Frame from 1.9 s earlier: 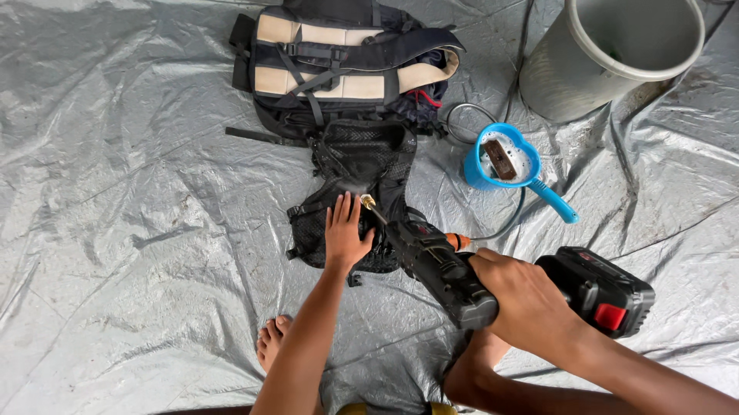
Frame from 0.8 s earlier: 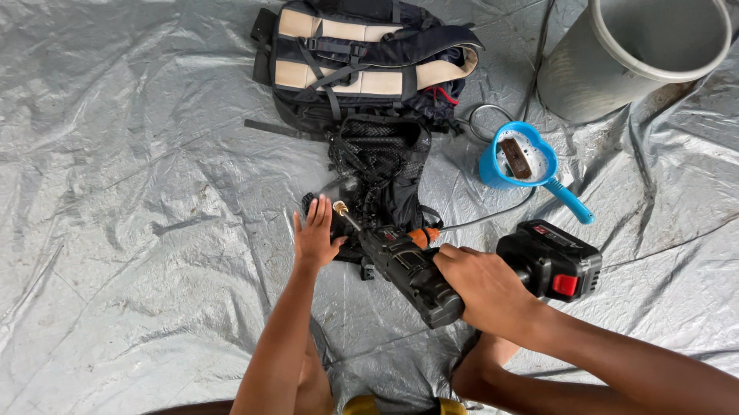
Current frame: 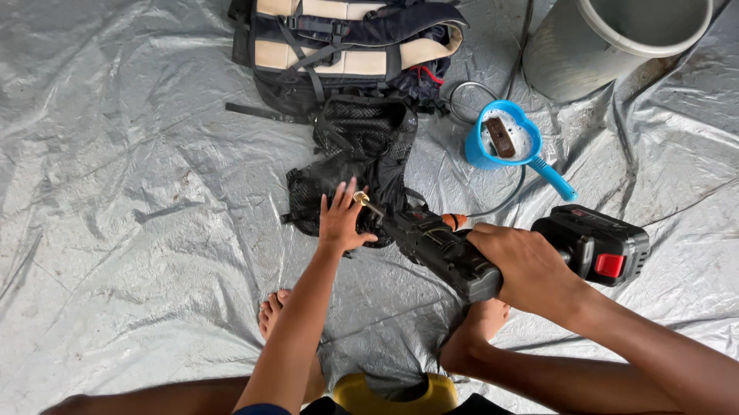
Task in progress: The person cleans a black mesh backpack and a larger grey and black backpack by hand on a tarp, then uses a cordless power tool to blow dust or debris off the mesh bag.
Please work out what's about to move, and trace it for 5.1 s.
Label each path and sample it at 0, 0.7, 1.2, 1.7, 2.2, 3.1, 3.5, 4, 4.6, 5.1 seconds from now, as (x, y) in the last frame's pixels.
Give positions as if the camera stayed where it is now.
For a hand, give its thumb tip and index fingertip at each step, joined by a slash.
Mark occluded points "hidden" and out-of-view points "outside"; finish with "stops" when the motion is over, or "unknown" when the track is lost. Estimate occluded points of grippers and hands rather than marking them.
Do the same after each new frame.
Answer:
cordless pressure washer gun: (464, 263) (493, 252) (501, 276) (503, 282) (512, 274) (520, 292) (486, 300) (439, 271) (436, 275) (447, 278)
left hand: (377, 237)/(367, 191) (366, 231)/(378, 209) (368, 239)/(373, 212) (369, 246)/(377, 213) (371, 247)/(377, 220) (378, 255)/(381, 231) (372, 254)/(380, 233) (373, 243)/(375, 233) (372, 237)/(374, 229) (371, 234)/(375, 226)
right hand: (490, 272)/(485, 262) (517, 269)/(511, 258) (522, 294)/(518, 281) (524, 302)/(525, 289) (538, 294)/(536, 282) (541, 308)/(532, 294) (513, 318)/(505, 300) (472, 282)/(461, 270) (468, 300)/(458, 281) (469, 302)/(467, 282)

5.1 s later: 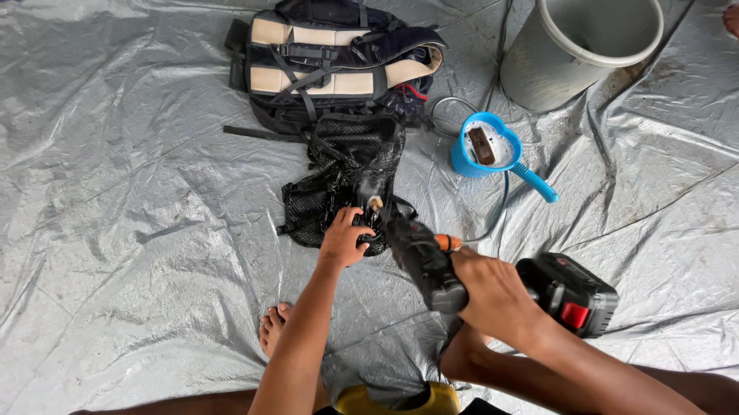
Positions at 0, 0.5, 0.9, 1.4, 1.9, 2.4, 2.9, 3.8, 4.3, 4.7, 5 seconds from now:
cordless pressure washer gun: (439, 274) (427, 275) (413, 241) (410, 254) (470, 234) (490, 243) (480, 234) stops
small black mesh backpack: (349, 184) (349, 184) (349, 184) (349, 184) (349, 184) (349, 184) (349, 184) (349, 183) (367, 155) (375, 196) (358, 204)
left hand: (367, 243)/(371, 235) (361, 241)/(373, 231) (364, 257)/(371, 229) (370, 248)/(365, 233) (364, 242)/(370, 228) (363, 243)/(369, 230) (367, 244)/(372, 231) (378, 243)/(353, 189) (423, 231)/(386, 170) (313, 237)/(315, 223) (337, 193)/(340, 175)
right hand: (462, 298)/(459, 279) (448, 292)/(447, 283) (442, 270)/(437, 253) (443, 279)/(434, 261) (486, 243)/(477, 226) (506, 253)/(496, 234) (492, 253)/(483, 228) (371, 208)/(396, 196) (375, 161)/(386, 130) (324, 235)/(323, 201) (366, 197)/(372, 172)

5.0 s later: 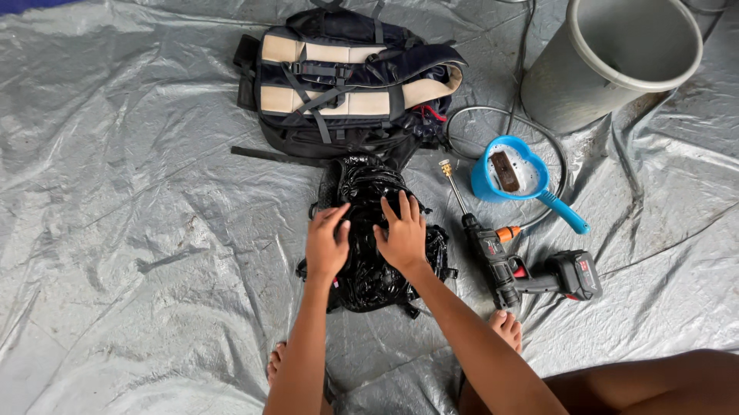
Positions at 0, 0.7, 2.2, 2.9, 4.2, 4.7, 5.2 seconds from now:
cordless pressure washer gun: (500, 267) (500, 267) (502, 264) (477, 330) (524, 360) (528, 346) (499, 331)
left hand: (347, 223)/(350, 204) (377, 243)/(376, 209) (429, 267)/(421, 240) (380, 272)/(366, 233) (374, 273)/(372, 238) (389, 281)/(393, 241) (396, 269)/(387, 221)
right hand: (377, 226)/(384, 200) (410, 244)/(406, 220) (508, 284)/(509, 261) (497, 341)/(481, 322) (545, 376)/(537, 372) (564, 364)/(542, 360) (528, 351)/(507, 334)

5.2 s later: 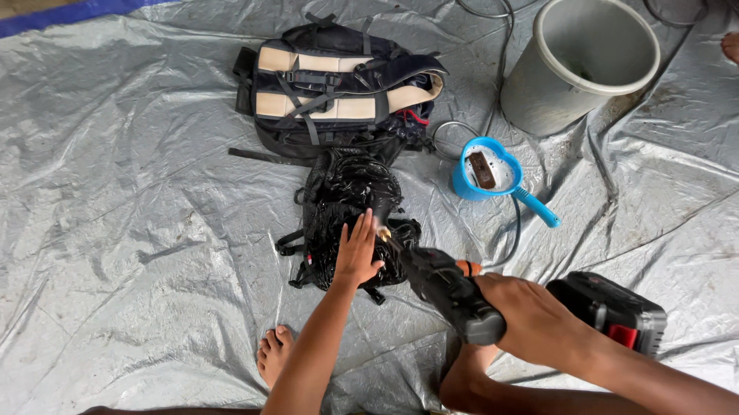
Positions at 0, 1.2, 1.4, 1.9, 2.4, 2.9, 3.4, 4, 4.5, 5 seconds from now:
cordless pressure washer gun: (462, 302) (445, 288) (441, 272) (421, 261) (444, 331) (442, 248) (476, 249) (470, 249) stops
left hand: (384, 263)/(376, 217) (388, 245)/(379, 212) (390, 244)/(386, 210) (381, 236)/(383, 207) (367, 253)/(352, 219) (365, 274)/(340, 229) (362, 276)/(341, 227) (360, 258)/(339, 235) (360, 263)/(342, 224) (354, 257)/(341, 200)
right hand: (491, 322)/(473, 308) (471, 306)/(466, 296) (469, 295)/(461, 280) (459, 291)/(444, 272) (433, 376)/(455, 338) (463, 278)/(456, 253) (502, 272)/(488, 249) (433, 248)/(437, 221) (371, 260)/(376, 214) (366, 252)/(364, 193)

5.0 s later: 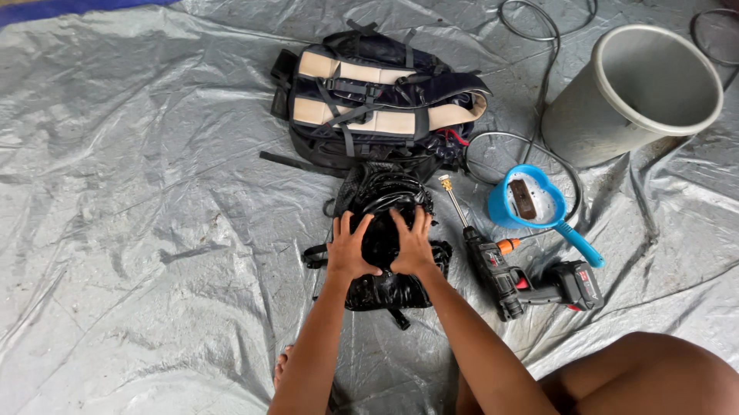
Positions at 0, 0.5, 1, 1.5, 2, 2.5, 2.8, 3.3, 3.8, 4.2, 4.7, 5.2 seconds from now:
small black mesh backpack: (383, 242) (373, 249) (282, 275) (261, 287) (235, 294) (235, 301) (226, 307) (207, 303) stops
large dark backpack with beige padding: (385, 95) (385, 95) (385, 95) (385, 95) (385, 95) (385, 95) (385, 95) (385, 95) (383, 89) (386, 98) (387, 113) (363, 191)
left hand: (380, 274)/(372, 214) (347, 251)/(346, 226) (245, 292)/(235, 274) (245, 300)/(208, 287) (207, 322)/(152, 296) (208, 320)/(153, 297) (238, 283)/(209, 263) (358, 192)/(366, 159) (378, 159)/(386, 123) (384, 150)/(384, 123) (392, 150)/(386, 139) (401, 220)/(397, 216)
right hand: (391, 270)/(395, 208) (356, 271)/(360, 215) (269, 301)/(241, 253) (264, 324)/(219, 275) (229, 329)/(161, 299) (225, 336)/(175, 300) (269, 299)/(237, 269) (375, 190)/(382, 160) (393, 157)/(393, 123) (389, 158)/(388, 125) (406, 153)/(403, 146) (416, 207)/(408, 205)

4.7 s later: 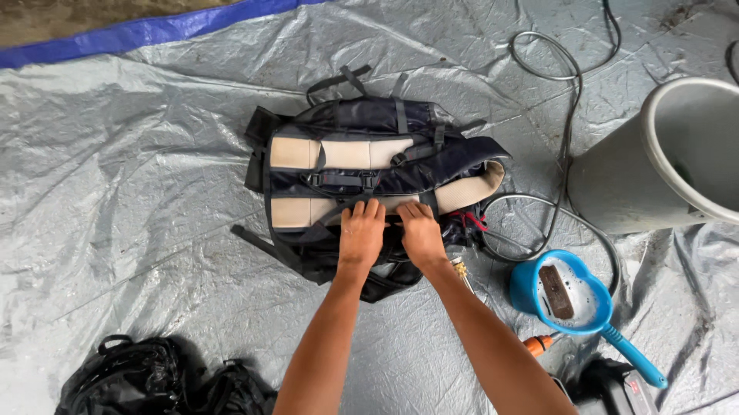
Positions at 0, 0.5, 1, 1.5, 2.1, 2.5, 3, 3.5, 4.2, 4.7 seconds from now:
large dark backpack with beige padding: (379, 173) (352, 272) (358, 328) (381, 350) (375, 345) (385, 350) (378, 353) (378, 313) (369, 298) (380, 318)
left hand: (385, 223)/(378, 212) (398, 313)/(393, 307) (366, 375)/(331, 333) (391, 390)/(353, 374) (385, 368)/(370, 368) (355, 410)/(323, 372) (378, 405)/(344, 360) (378, 356)/(355, 312) (378, 384)/(354, 332) (383, 396)/(359, 346)
right hand: (402, 222)/(398, 214) (416, 297)/(406, 298) (392, 357)/(401, 324) (398, 376)/(410, 349) (381, 367)/(390, 364) (398, 393)/(396, 367) (389, 375)/(396, 328) (393, 335)/(396, 304) (398, 287)/(403, 283) (430, 392)/(455, 351)

